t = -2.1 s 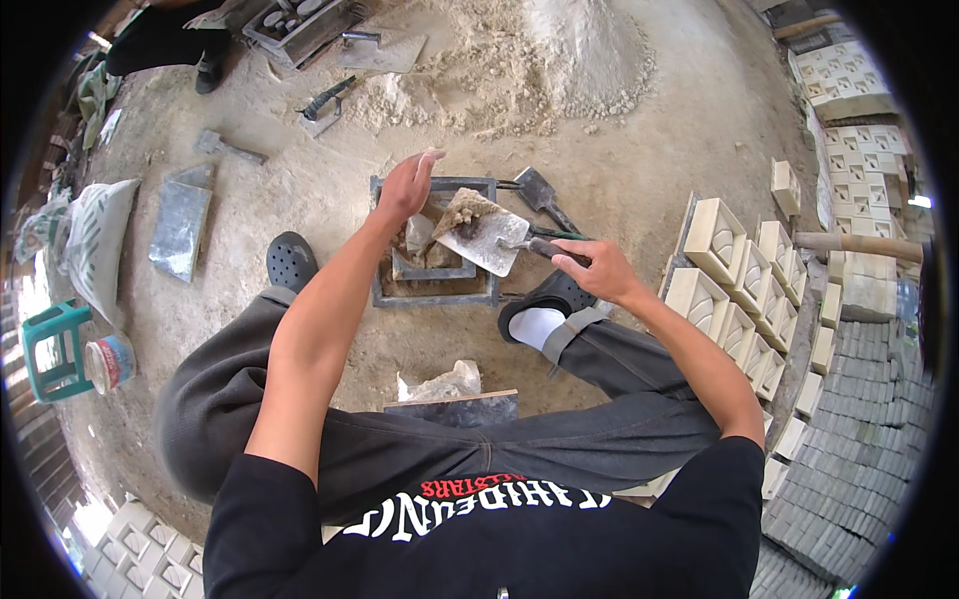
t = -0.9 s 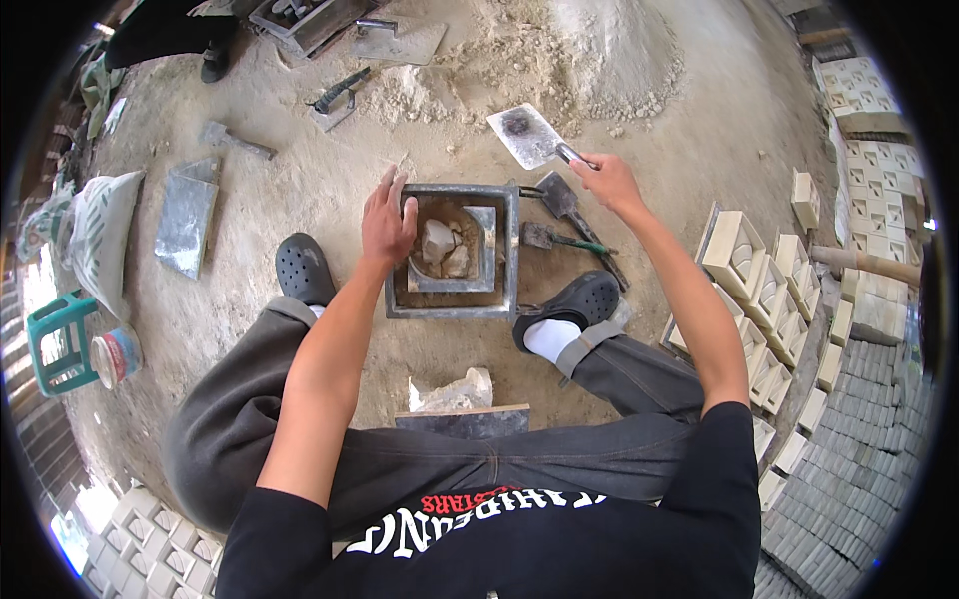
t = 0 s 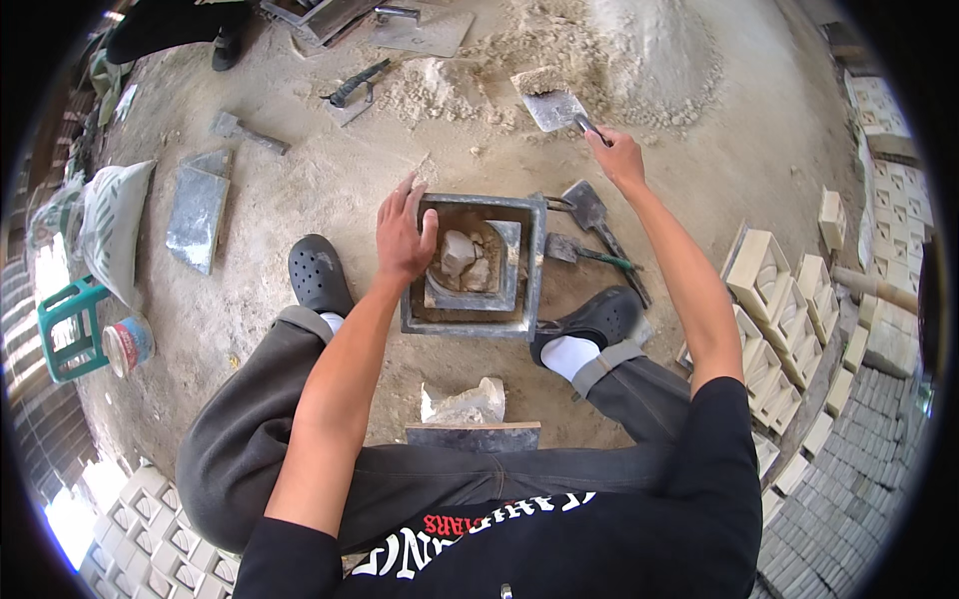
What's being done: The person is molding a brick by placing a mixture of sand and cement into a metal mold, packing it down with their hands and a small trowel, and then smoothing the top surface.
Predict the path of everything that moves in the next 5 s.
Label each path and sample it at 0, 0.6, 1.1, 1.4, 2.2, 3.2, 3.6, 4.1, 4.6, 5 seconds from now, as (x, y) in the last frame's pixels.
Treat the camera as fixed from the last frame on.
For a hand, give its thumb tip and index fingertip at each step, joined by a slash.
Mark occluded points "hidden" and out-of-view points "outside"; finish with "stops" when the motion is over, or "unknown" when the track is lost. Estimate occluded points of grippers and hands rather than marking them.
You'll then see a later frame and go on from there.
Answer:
square-bladed metal trowel with dark handle: (559, 112) (553, 263) (542, 264) (538, 266) (515, 259) (514, 273) (581, 147) (561, 74) (581, 121) (554, 275)
left hand: (433, 213)/(425, 186) (497, 165)/(507, 164) (507, 175)/(513, 186) (499, 181)/(506, 194) (465, 179)/(474, 189) (425, 191)/(420, 190) (438, 220)/(429, 190) (441, 228)/(431, 196) (430, 219)/(423, 191) (380, 293)/(380, 305)
right hand: (591, 134)/(598, 131) (612, 293)/(611, 278) (595, 287)/(593, 274) (592, 285)/(590, 274) (573, 275)/(571, 263) (586, 282)/(583, 265) (612, 174)/(616, 170) (575, 89)/(582, 96) (630, 161)/(633, 146) (622, 308)/(619, 286)

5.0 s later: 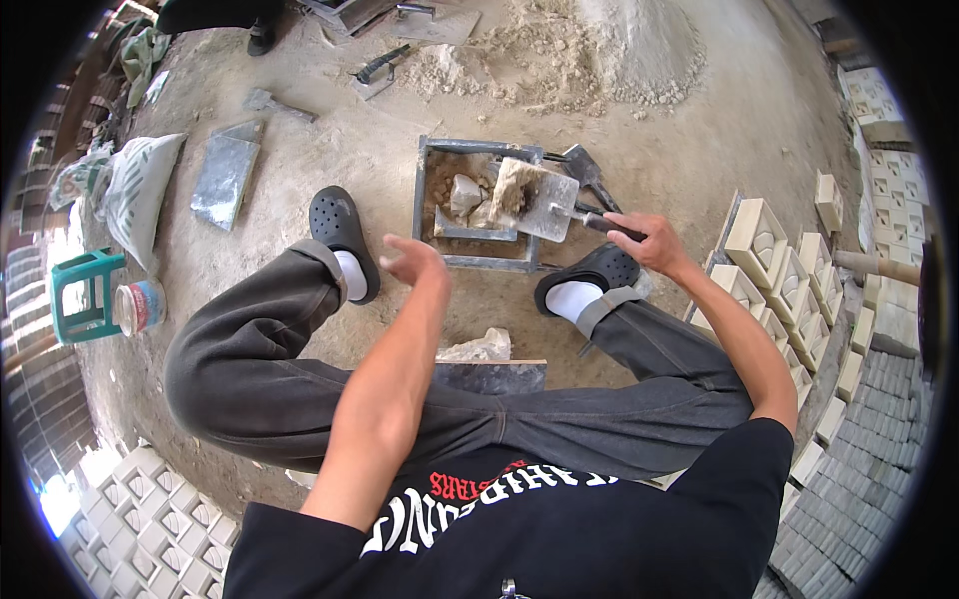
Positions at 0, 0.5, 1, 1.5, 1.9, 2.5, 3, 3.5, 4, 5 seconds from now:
square-bladed metal trowel with dark handle: (551, 207) (550, 227) (549, 227) (560, 170) (566, 174) (605, 150) (565, 105) (544, 70) (593, 155) (622, 168)
left hand: (393, 234)/(391, 254) (446, 250)/(491, 266) (448, 244)/(489, 262) (522, 260)/(506, 219) (472, 275)/(459, 231) (536, 281)/(525, 230) (480, 233)/(462, 184) unknown
right hand: (616, 234)/(611, 216) (614, 248)/(606, 230) (621, 247)/(606, 231) (635, 214)/(629, 192) (634, 215)/(629, 194) (649, 193)/(650, 178) (589, 128)/(593, 126) (566, 89)/(572, 94) (648, 187)/(647, 177) (673, 192)/(671, 181)

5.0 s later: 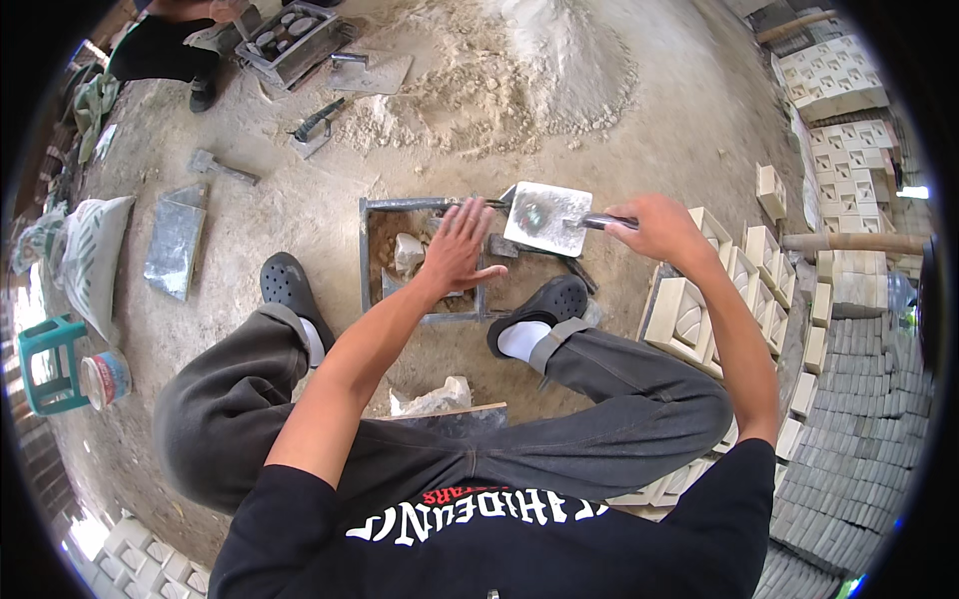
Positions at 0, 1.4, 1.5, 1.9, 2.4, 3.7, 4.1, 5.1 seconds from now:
square-bladed metal trowel with dark handle: (559, 220) (481, 123) stops
small green-handled metal tamper: (514, 249) (524, 247) (525, 248) (523, 251) (530, 250) (550, 253) (511, 268) (483, 260)
left hand: (504, 266)/(487, 210) (437, 250)/(433, 219) (430, 250)/(424, 219) (371, 263)/(339, 244) (437, 256)/(410, 220) (431, 279)/(412, 229) (453, 287)/(428, 236) (413, 276)/(372, 239)
right hand: (612, 229)/(609, 217) (564, 252)/(568, 248) (565, 252)/(569, 249) (561, 264)/(569, 254) (564, 269)/(571, 259) (594, 205)/(574, 240) (601, 241)/(564, 277) (516, 234)/(500, 267)

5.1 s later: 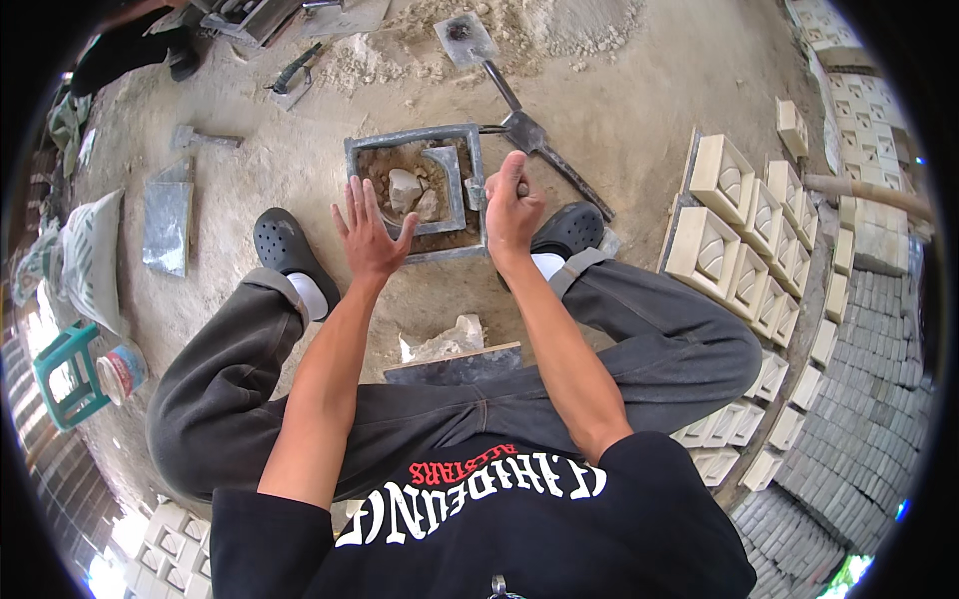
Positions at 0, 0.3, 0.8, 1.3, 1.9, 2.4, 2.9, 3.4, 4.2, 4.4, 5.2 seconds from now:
small green-handled metal tamper: (482, 192) (467, 201) (469, 209) (475, 228) (473, 228) (467, 226) (473, 232) (475, 234) (485, 227) (481, 230) (465, 232)
left hand: (412, 215)/(363, 182) (363, 196)/(349, 199) (366, 194)/(367, 210) stops
right hand: (517, 161)/(503, 198) (490, 170)/(482, 209) (506, 169)/(494, 217) (510, 183)/(498, 230) (494, 170)/(489, 219) (494, 173)/(490, 221) (504, 184)/(496, 231) (513, 188)/(498, 231) (532, 183)/(513, 227) (526, 188)/(506, 230) (498, 193)/(487, 229)

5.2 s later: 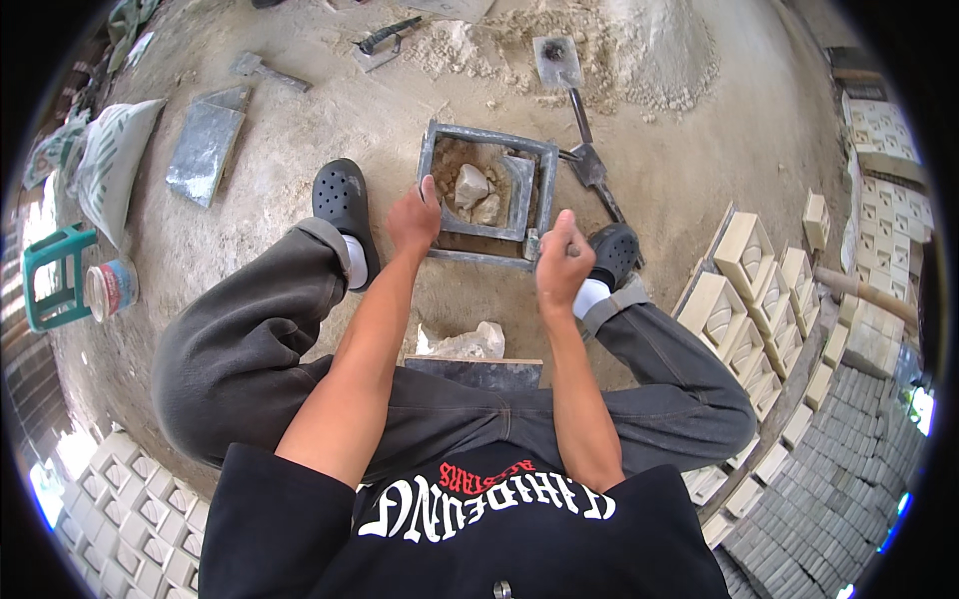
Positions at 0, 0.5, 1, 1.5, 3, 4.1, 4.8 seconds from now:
small green-handled metal tamper: (535, 244) (537, 233) (537, 231) (548, 238) (547, 228) (548, 174) (545, 193)
right hand: (577, 217)/(554, 247) (576, 196)/(552, 228) (576, 205)/(555, 235) (543, 205)/(535, 230) (587, 215)/(564, 246) (574, 128)/(559, 170) (570, 156)/(556, 191)

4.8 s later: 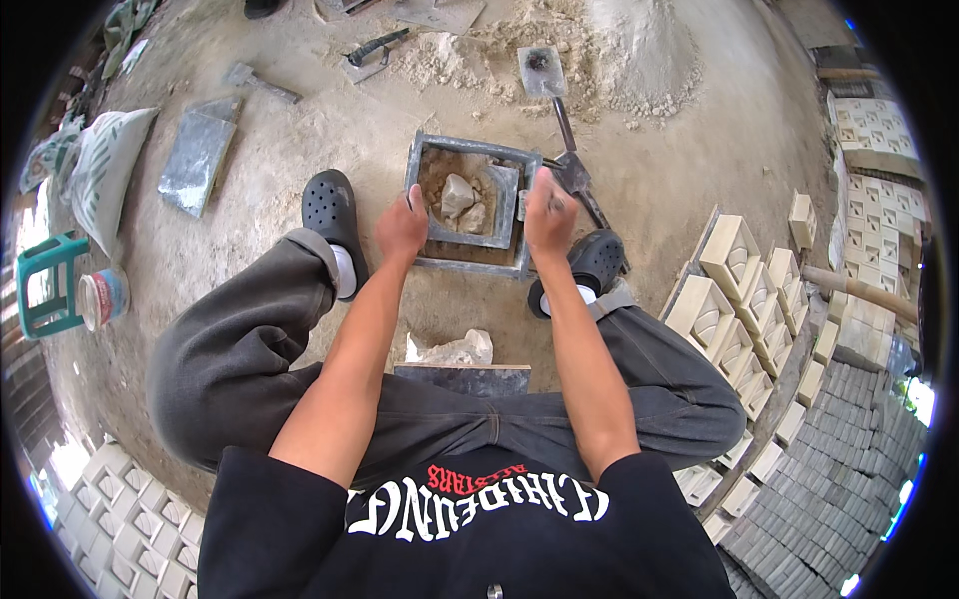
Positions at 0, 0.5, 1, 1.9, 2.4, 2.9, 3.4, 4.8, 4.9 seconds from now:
small green-handled metal tamper: (526, 202) (529, 211) (538, 225) (520, 237) (518, 232) (516, 250) (537, 258) (517, 238) (528, 234)
right hand: (550, 165)/(537, 200) (562, 168)/(544, 206) (577, 188)/(550, 221) (547, 210)/(529, 247) (550, 193)/(530, 226) (560, 231)/(531, 258) (578, 232)/(548, 261) (564, 212)/(538, 245) (569, 199)/(541, 232)

